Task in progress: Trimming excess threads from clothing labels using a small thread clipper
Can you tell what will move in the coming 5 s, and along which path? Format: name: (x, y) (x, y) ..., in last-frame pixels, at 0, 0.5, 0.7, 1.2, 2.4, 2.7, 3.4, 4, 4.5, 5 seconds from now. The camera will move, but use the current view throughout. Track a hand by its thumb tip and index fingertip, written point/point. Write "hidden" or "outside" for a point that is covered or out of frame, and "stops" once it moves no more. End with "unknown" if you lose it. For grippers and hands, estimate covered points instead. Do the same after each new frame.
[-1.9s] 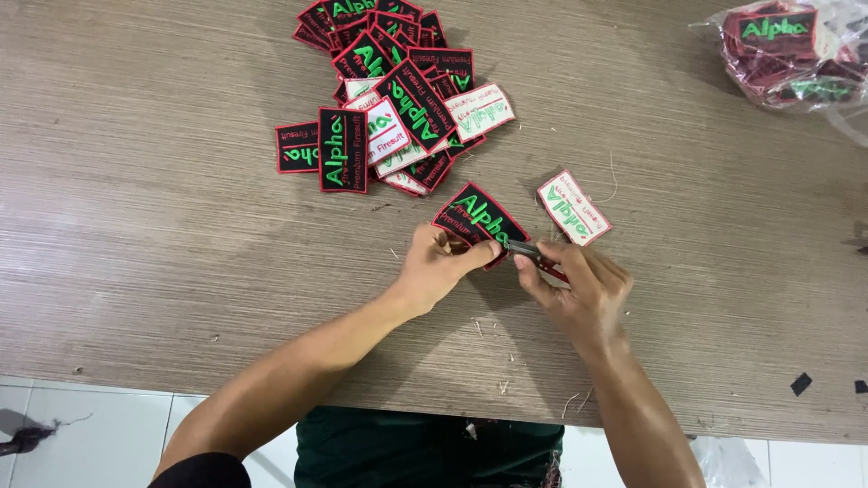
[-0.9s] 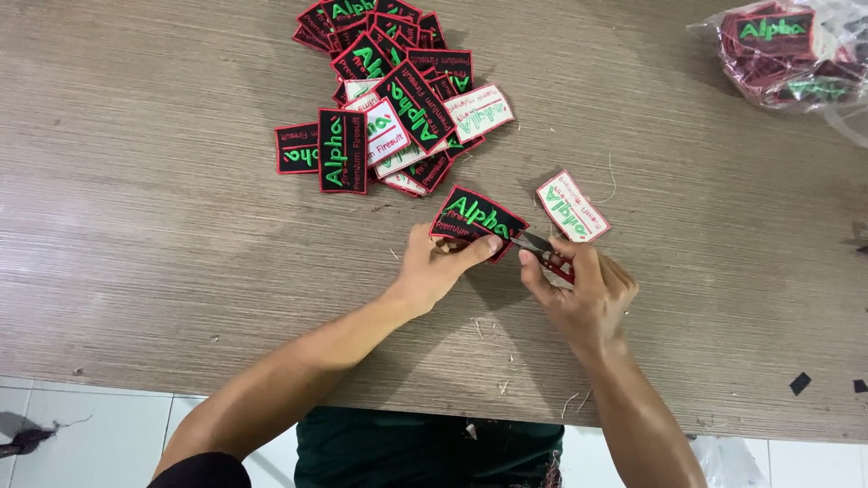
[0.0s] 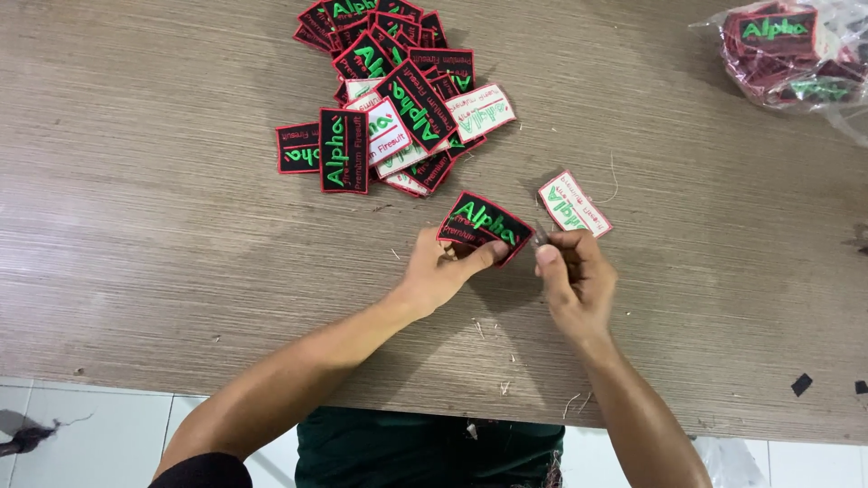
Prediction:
red-handled thread clipper: (556, 255) (549, 256) (548, 256) (545, 260) (534, 256) (554, 262) (577, 251) (543, 250) stops
right hand: (545, 244)/(542, 243) (533, 251)/(557, 245) (530, 251)/(559, 245) (523, 256)/(550, 248) (514, 255)/(535, 251) (529, 252)/(547, 253) (561, 244)/(569, 234) (526, 247)/(552, 244) stops

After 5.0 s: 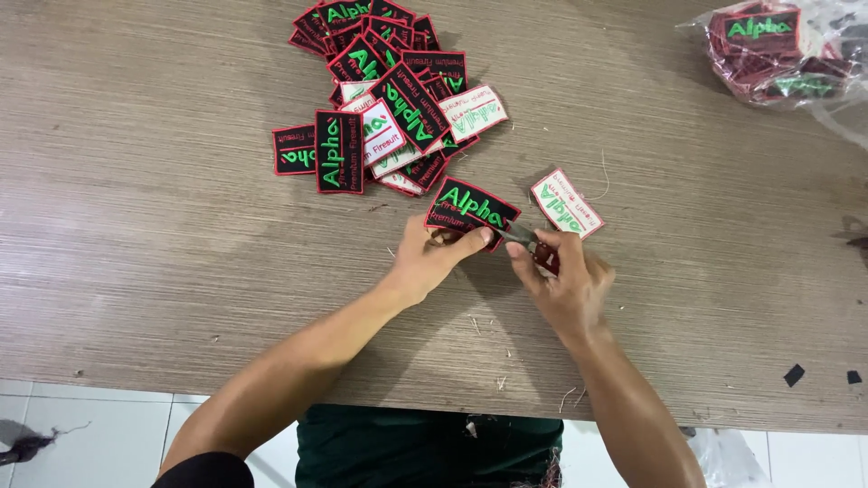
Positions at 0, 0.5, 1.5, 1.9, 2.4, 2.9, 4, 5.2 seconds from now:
black Alpha label with red border: (472, 211) (482, 214) (471, 219) (487, 234) (478, 274) (468, 260) (472, 269) (472, 247)
red-handled thread clipper: (534, 247) (508, 283) (540, 256) (557, 248) (554, 253) (544, 254) (541, 259) (567, 249)
left hand: (486, 236)/(481, 228) (477, 224)/(466, 240) (486, 228)/(474, 210) (489, 229)/(491, 201) (505, 261)/(499, 257) (493, 249)/(492, 242) (497, 256)/(476, 266) (493, 243)/(493, 235)
right hand: (515, 244)/(540, 238) (490, 275)/(493, 252) (504, 257)/(521, 241) (538, 236)/(530, 248) (529, 236)/(525, 248) (525, 245)/(523, 262) (520, 242)/(522, 269) (544, 237)/(541, 244)

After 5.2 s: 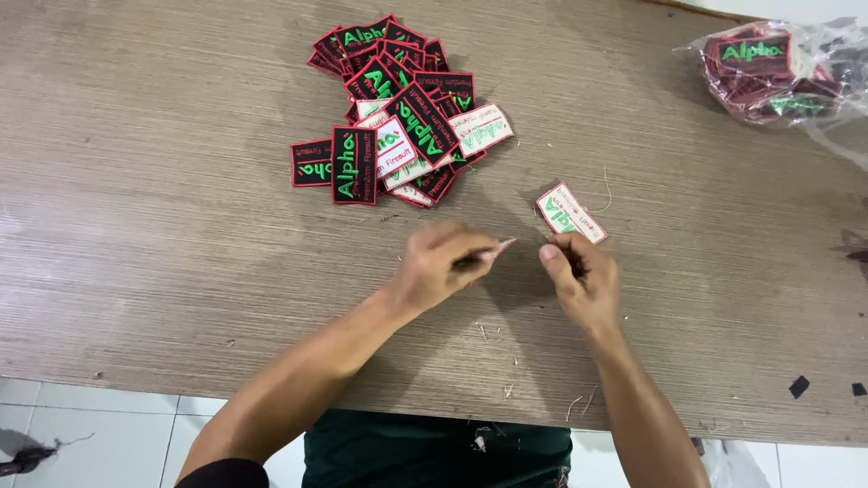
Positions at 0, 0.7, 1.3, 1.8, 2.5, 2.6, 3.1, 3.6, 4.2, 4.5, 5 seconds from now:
black Alpha label with red border: (480, 255) (493, 262) (499, 265) (491, 260) (492, 265) (493, 264) (493, 266) (485, 282) (490, 254) (493, 237) (503, 223)
red-handled thread clipper: (571, 259) (551, 267) (585, 269) (576, 279) (533, 277) (533, 276) (533, 277) (542, 267) (549, 244) stops
left hand: (500, 252)/(501, 244) (505, 265)/(502, 275) (498, 265)/(501, 270) (490, 255)/(495, 265) (488, 256)/(482, 270) (488, 255)/(483, 271) (487, 258)/(485, 273) (518, 263)/(518, 239) (470, 205)/(475, 173) (494, 223)/(493, 203) (502, 260)/(493, 209)
right hand: (549, 247)/(546, 254) (532, 259)/(549, 264) (565, 251)/(562, 260) (551, 271)/(545, 269) (509, 277)/(530, 267) (513, 279)/(533, 266) (511, 280)/(532, 269) (517, 260)/(525, 255) (526, 239)/(520, 249) (523, 239)/(523, 247) (520, 247)/(522, 267)

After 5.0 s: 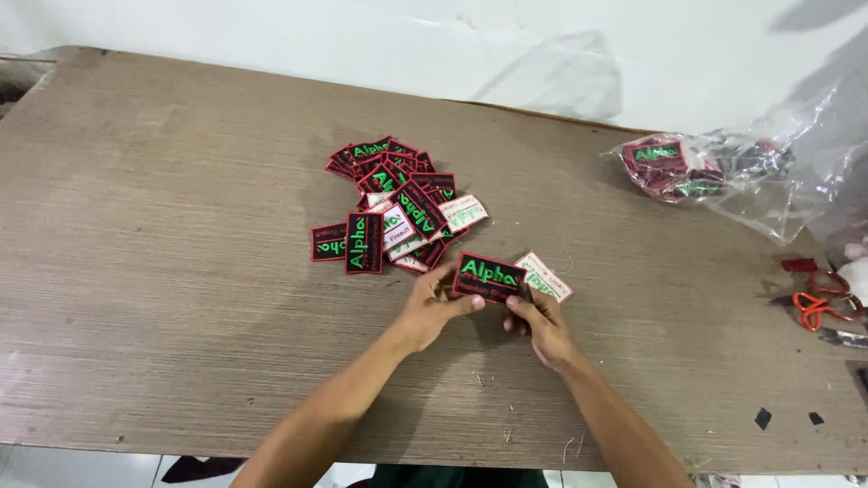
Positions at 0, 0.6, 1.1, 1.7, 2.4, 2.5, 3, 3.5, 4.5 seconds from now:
black Alpha label with red border: (490, 278) (483, 317) (491, 314) (478, 313) (482, 318) stops
left hand: (491, 305)/(480, 268) (492, 289)/(488, 309) (494, 306)/(483, 320) (485, 291)/(480, 284) (483, 289)/(486, 287) (486, 289)/(487, 287) (489, 291)/(491, 287) (487, 289)/(491, 287) (492, 298)/(489, 286)
right hand: (505, 298)/(508, 315) (506, 293)/(499, 305) (514, 292)/(513, 301) (515, 296)/(514, 288) (502, 297)/(520, 292) (504, 296)/(521, 293) (506, 296)/(521, 292) (508, 304)/(523, 301) (512, 298)/(532, 294)

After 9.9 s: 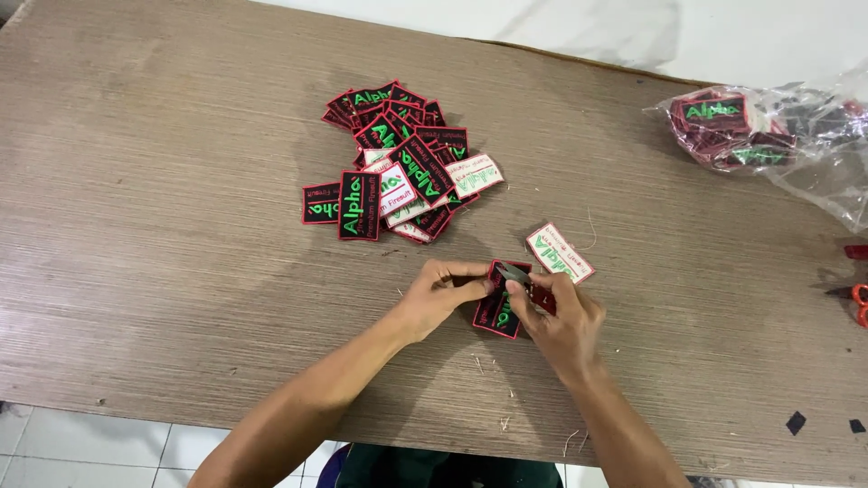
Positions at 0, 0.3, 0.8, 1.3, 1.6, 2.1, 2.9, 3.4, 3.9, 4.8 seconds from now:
black Alpha label with red border: (502, 300) (492, 300) (488, 302) (491, 308) (492, 298) (487, 309) (480, 303) (481, 284) (479, 281) (479, 289)
red-handled thread clipper: (530, 286) (537, 284) (533, 285) (550, 288) (535, 287) (531, 290) (533, 286) (545, 284) stops
left hand: (498, 285)/(502, 268) (494, 285)/(499, 264) (496, 279)/(498, 264) (497, 282)/(500, 273) (475, 246)/(490, 253) (499, 286)/(500, 243) (489, 278)/(479, 231) (501, 286)/(495, 262) stops
right hand: (511, 281)/(535, 283) (517, 280)/(543, 277) (518, 284)/(542, 282) (531, 273)/(539, 270) (517, 281)/(517, 287) (511, 284)/(521, 275) (519, 280)/(533, 281) (525, 277)/(520, 281) (530, 275)/(545, 262) (533, 281)/(545, 271)

